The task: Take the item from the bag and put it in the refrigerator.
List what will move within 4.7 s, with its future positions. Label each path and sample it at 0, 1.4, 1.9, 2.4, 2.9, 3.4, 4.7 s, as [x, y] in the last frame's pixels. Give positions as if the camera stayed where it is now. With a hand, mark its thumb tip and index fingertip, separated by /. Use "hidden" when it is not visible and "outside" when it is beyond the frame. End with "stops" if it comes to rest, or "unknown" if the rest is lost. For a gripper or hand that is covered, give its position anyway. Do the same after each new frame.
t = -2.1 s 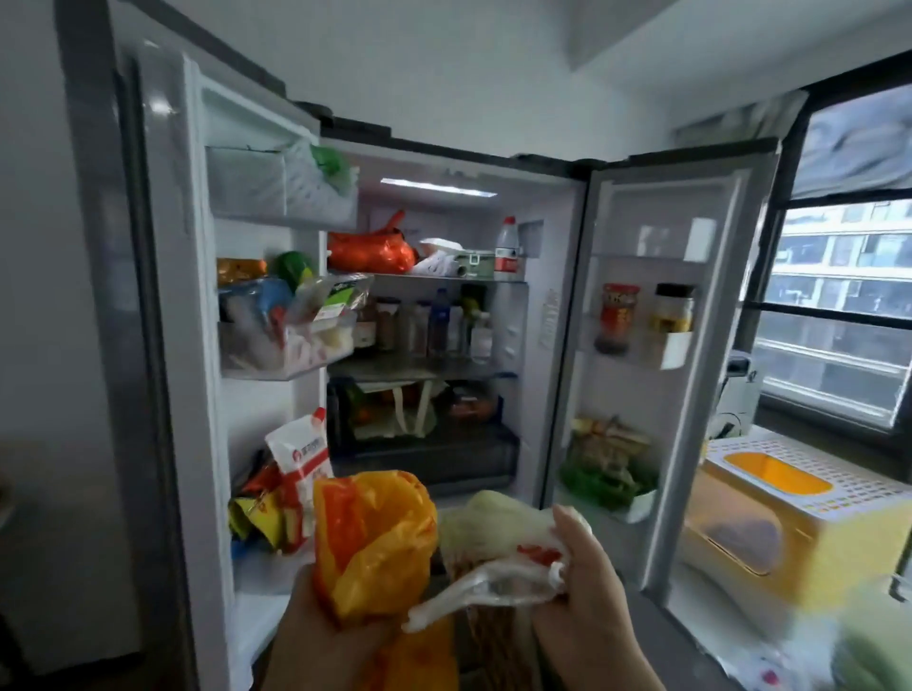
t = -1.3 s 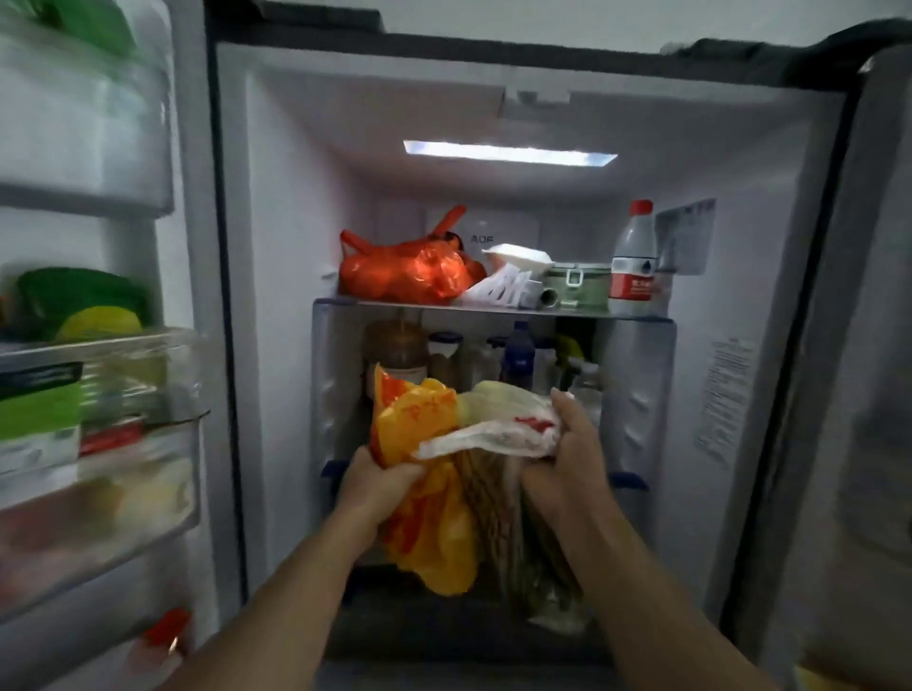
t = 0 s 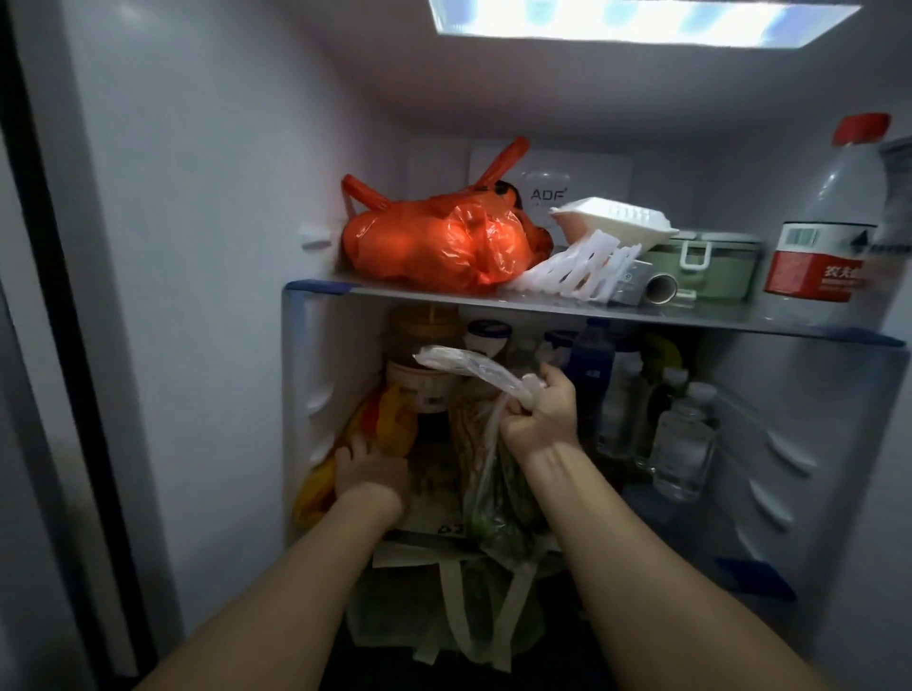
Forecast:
yellow plastic bag: [356, 449] [359, 472] [359, 472] [359, 472] [359, 472] [359, 472] hidden
clear bag of green vegetables: [492, 456] [463, 446] [469, 442] [476, 480] [495, 468] [485, 529] hidden
left hand: [392, 496]/[386, 469] [495, 542]/[474, 458] [507, 529]/[501, 451] [459, 542]/[469, 448] [465, 528]/[472, 463] [434, 529]/[437, 505] unknown
right hand: [534, 371]/[544, 385] [486, 426]/[477, 446] [506, 400]/[511, 393] [474, 543]/[484, 443] [482, 512]/[491, 438] [483, 512]/[485, 477] unknown

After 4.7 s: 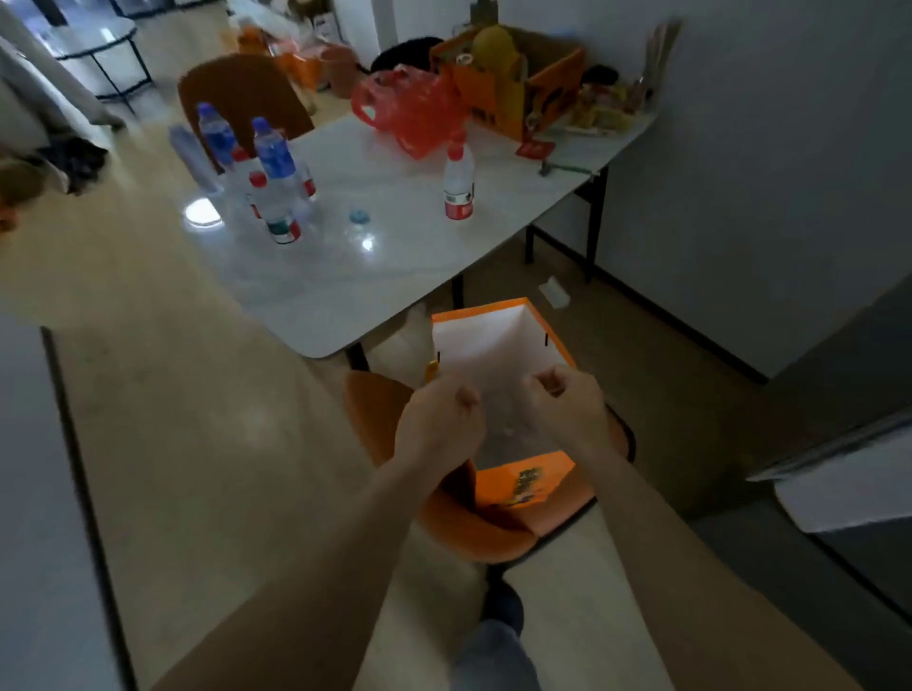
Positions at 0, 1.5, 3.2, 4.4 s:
left hand: [467, 399]/[477, 403] [484, 369]/[506, 350] unknown
right hand: [529, 383]/[536, 408] [481, 403]/[484, 410] unknown

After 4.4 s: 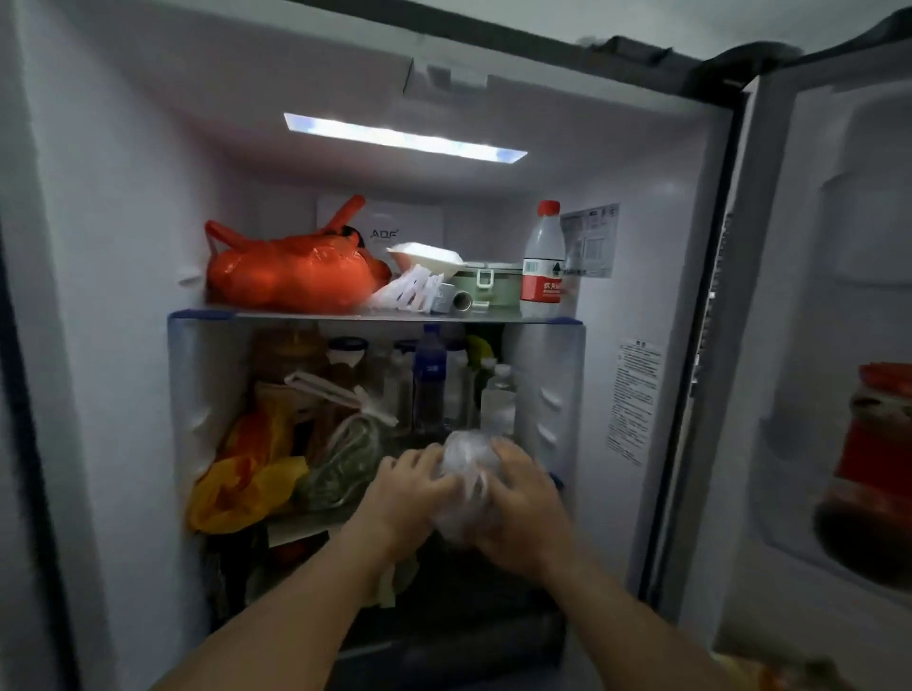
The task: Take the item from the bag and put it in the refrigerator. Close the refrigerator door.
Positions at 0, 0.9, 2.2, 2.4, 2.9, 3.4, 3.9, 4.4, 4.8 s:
white plastic bag with net-wrapped fruit: [467, 482] [465, 431] [426, 447] [419, 450] [423, 443] [424, 436] [427, 453] stops
left hand: [435, 540]/[451, 489] [461, 451]/[449, 420] [440, 481]/[435, 437] [423, 483]/[424, 447] [428, 471]/[429, 452] [450, 469]/[443, 455] [405, 495]/[409, 494] unknown
right hand: [462, 532]/[473, 461] [463, 436]/[476, 419] [444, 462]/[435, 436] [437, 461]/[426, 439] [435, 448]/[435, 430] [444, 455]/[442, 438] [423, 528]/[413, 519] unknown

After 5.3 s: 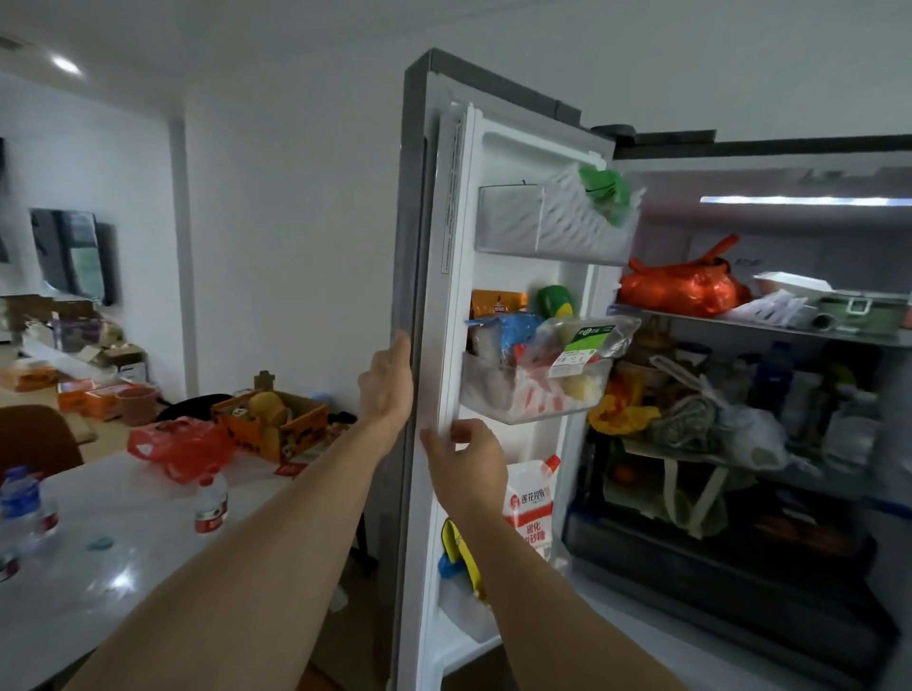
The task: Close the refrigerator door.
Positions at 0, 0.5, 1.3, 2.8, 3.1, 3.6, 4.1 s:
left refrigerator door: [506, 385] [540, 397] [636, 382] [686, 366] stops
left hand: [400, 333]/[401, 349] [504, 399]/[487, 380] [776, 436]/[810, 351] outside outside outside outside/[889, 355]
right hand: [432, 424]/[447, 426] [578, 477]/[583, 476] [695, 502]/[723, 446] outside outside [897, 484]/outside [809, 477]/[826, 428]

